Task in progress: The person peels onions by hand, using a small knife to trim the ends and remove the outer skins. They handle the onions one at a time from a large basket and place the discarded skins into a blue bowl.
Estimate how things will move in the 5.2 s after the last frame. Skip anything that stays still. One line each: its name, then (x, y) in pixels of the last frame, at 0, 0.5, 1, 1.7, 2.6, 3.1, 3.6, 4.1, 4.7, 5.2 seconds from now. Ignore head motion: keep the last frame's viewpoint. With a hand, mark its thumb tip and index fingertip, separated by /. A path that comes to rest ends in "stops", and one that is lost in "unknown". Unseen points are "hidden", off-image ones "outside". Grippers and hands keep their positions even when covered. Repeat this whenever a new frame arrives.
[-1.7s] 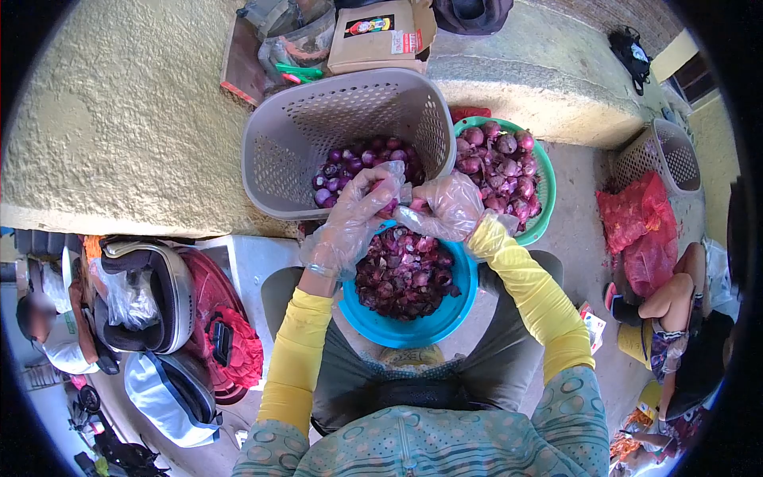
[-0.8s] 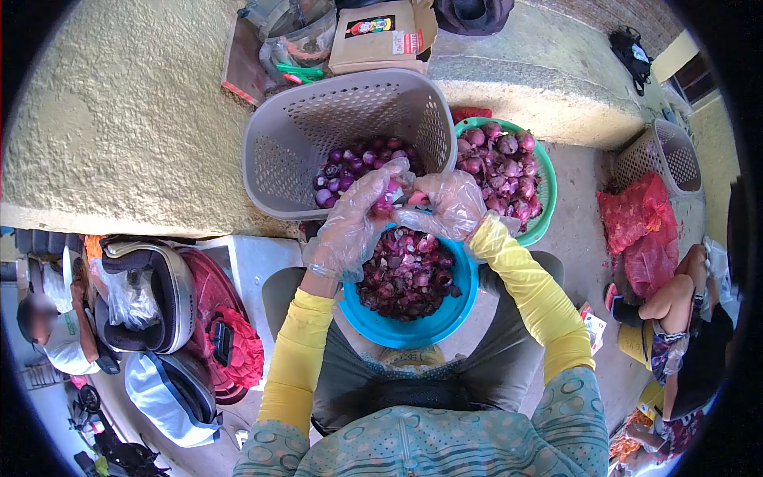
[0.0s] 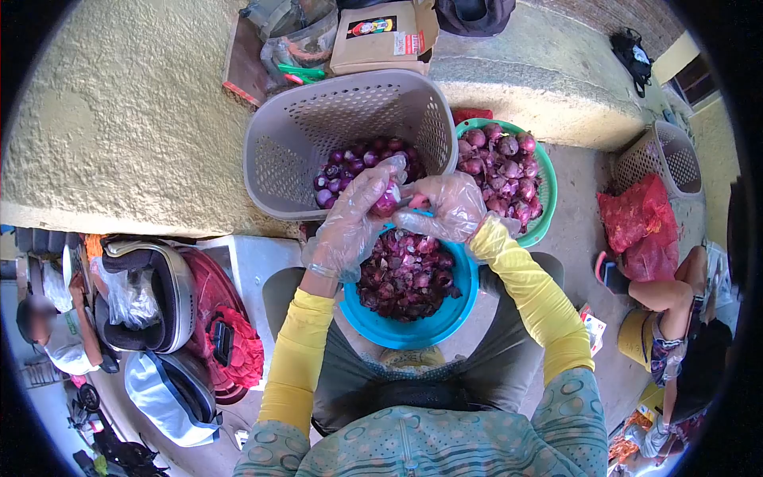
small knife with pink handle: (416, 200) (417, 199) (415, 208) (415, 199) (410, 226) (406, 241) (419, 197) (407, 216) (409, 230) (417, 191)
left hand: (375, 179)/(394, 167) (382, 182)/(396, 173) (385, 181)/(392, 169) (384, 184)/(386, 178) (356, 169)/(373, 160) (363, 171)/(377, 164) (368, 169)/(401, 176) (377, 177)/(395, 168) (365, 173)/(383, 173) (374, 178)/(390, 172)
right hand: (398, 225)/(410, 204) (400, 215)/(411, 199) (400, 220)/(416, 211) (398, 224)/(418, 201) (399, 247)/(416, 225) (403, 270)/(415, 238) (399, 230)/(426, 203) (396, 233)/(408, 208) (395, 255)/(409, 223) (394, 223)/(424, 198)

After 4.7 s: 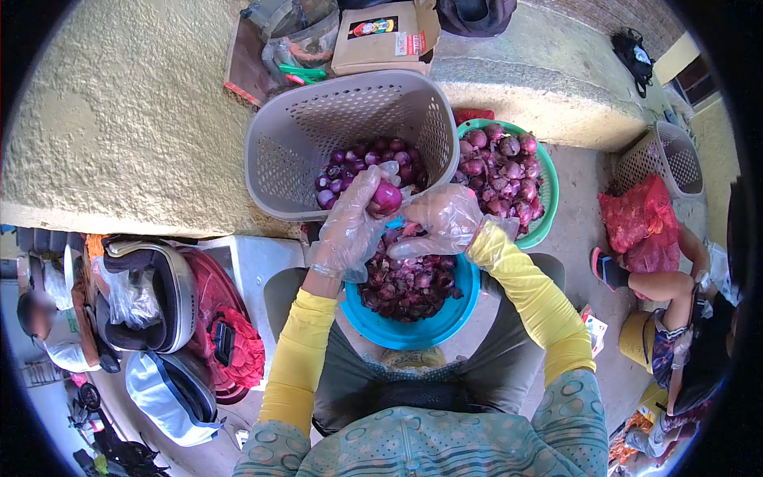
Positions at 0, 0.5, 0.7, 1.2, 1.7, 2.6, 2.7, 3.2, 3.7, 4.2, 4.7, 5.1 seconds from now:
small knife with pink handle: (410, 230) (419, 191) (419, 190) (412, 189) (414, 192) (414, 193) (413, 195) (417, 184) (418, 183) (413, 198) stops
left hand: (366, 173)/(385, 173) (375, 178)/(392, 173) (374, 179)/(389, 174) (374, 177)/(386, 167) (374, 173)/(384, 166) (362, 171)/(381, 163) (361, 171)/(380, 164) (365, 171)/(381, 158) (366, 172)/(385, 158) (362, 169)/(382, 158) (362, 166)/(386, 162) (372, 170)/(395, 171)
right hand: (396, 256)/(411, 224) (395, 223)/(425, 199) (396, 221)/(426, 200) (389, 219)/(416, 196) (391, 213)/(413, 199) (390, 213)/(415, 199) (390, 214)/(414, 201) (393, 209)/(421, 192) (397, 200)/(422, 193) (396, 208)/(414, 203) (396, 222)/(418, 198) (398, 219)/(424, 199)

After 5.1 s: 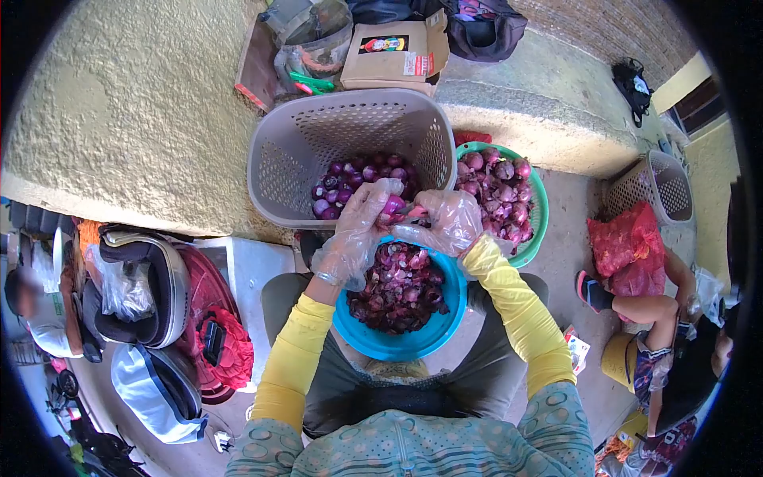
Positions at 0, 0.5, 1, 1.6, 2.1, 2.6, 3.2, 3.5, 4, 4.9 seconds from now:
red onion: (392, 209) (390, 208) (386, 183) (394, 124) (404, 117) (401, 103) (396, 113) stops
small knife with pink handle: (415, 212) (405, 231) (415, 192) (431, 120) (441, 130) (442, 127) (425, 154) (440, 127) (440, 130) (435, 140)
left hand: (377, 186)/(397, 188) (377, 183)/(392, 189) (369, 150)/(394, 156) (378, 90)/(403, 102) (388, 79)/(426, 97) (387, 72)/(427, 84) (370, 75)/(412, 88) (365, 70)/(409, 85) (375, 75)/(421, 86) (371, 82)/(410, 89)
right hand: (396, 234)/(422, 217) (390, 250)/(407, 231) (393, 274)/(415, 245) (388, 155)/(409, 110) (398, 160)/(432, 131) (401, 150)/(433, 133) (397, 175)/(425, 158) (397, 155)/(435, 139) (406, 144)/(431, 131) (403, 153)/(441, 149)

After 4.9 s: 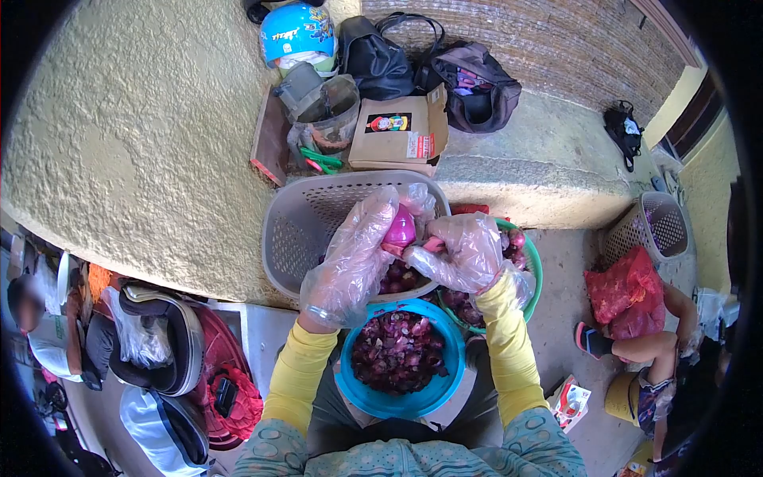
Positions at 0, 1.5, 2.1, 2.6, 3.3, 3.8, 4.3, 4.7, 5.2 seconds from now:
right hand: (405, 257)/(437, 251) (402, 264)/(437, 252) (395, 272)/(426, 235) (394, 263)/(426, 238) (399, 262)/(423, 234) (399, 261)/(424, 237) (401, 261)/(415, 232) (403, 261)/(434, 253) (399, 266)/(428, 231)

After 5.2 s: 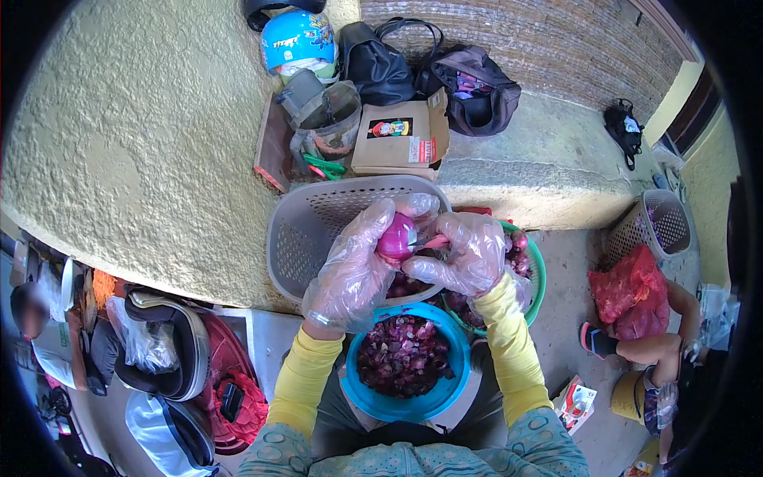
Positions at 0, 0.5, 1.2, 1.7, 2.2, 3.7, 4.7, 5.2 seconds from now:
right hand: (403, 270)/(431, 235) (410, 261)/(431, 242) (405, 271)/(439, 254) (407, 261)/(429, 238) (411, 261)/(443, 251) (405, 269)/(437, 251) (406, 265)/(432, 258) (401, 271)/(430, 248)

